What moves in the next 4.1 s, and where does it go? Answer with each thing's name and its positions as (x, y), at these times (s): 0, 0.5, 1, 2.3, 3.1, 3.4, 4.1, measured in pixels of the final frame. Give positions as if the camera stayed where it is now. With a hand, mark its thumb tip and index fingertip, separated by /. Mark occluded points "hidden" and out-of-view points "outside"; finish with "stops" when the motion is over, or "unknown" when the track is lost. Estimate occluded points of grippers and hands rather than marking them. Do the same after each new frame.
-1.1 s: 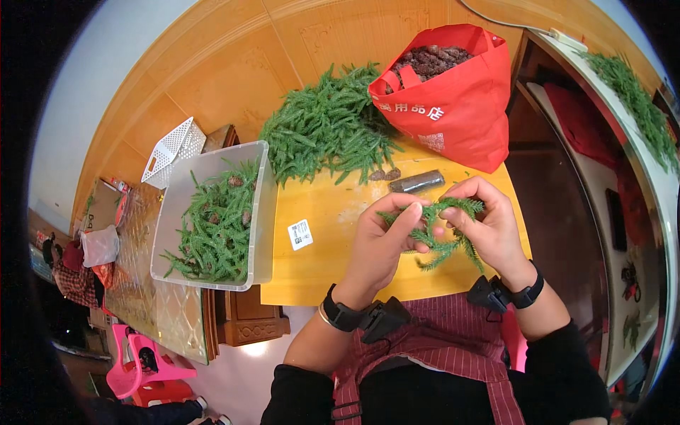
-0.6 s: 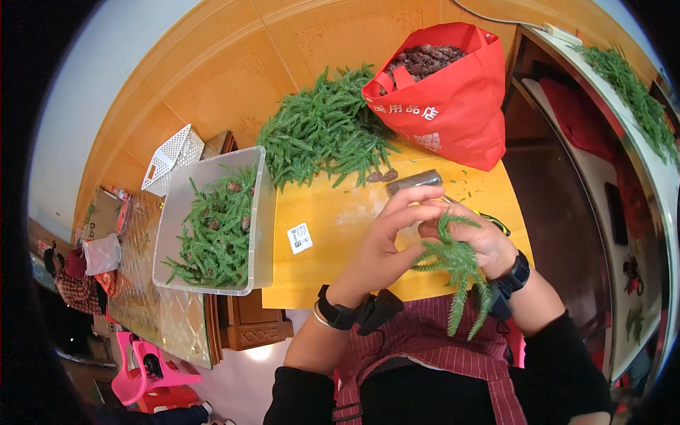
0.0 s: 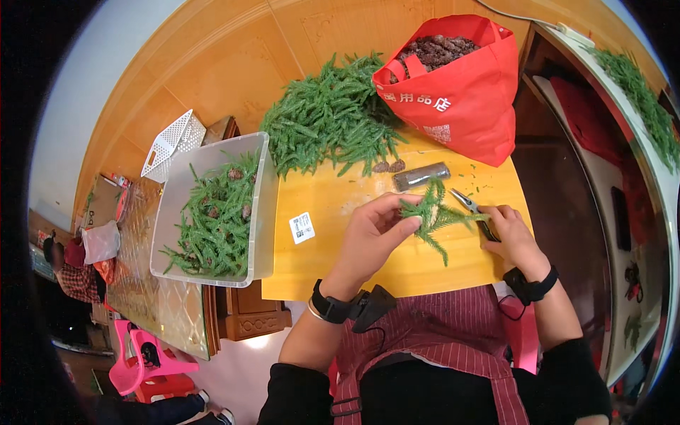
green artificial pine sprig: (432, 217) (420, 210) (423, 221) (414, 227) (398, 237) (390, 238) (364, 240)
yellow and black needle-nose pliers: (477, 214) (499, 203) (455, 219) (439, 228) (428, 230) (413, 227) (485, 205)
left hand: (421, 225)/(420, 201) (405, 217)/(397, 212) (412, 225)/(412, 212) (402, 228)/(399, 219) (397, 226)/(395, 224) (381, 227)/(382, 228) (379, 184)/(372, 164)
right hand: (486, 244)/(488, 211) (518, 231)/(512, 223) (468, 268)/(453, 245) (455, 265)/(460, 246) (446, 267)/(448, 248) (426, 262)/(436, 245) (493, 231)/(500, 218)

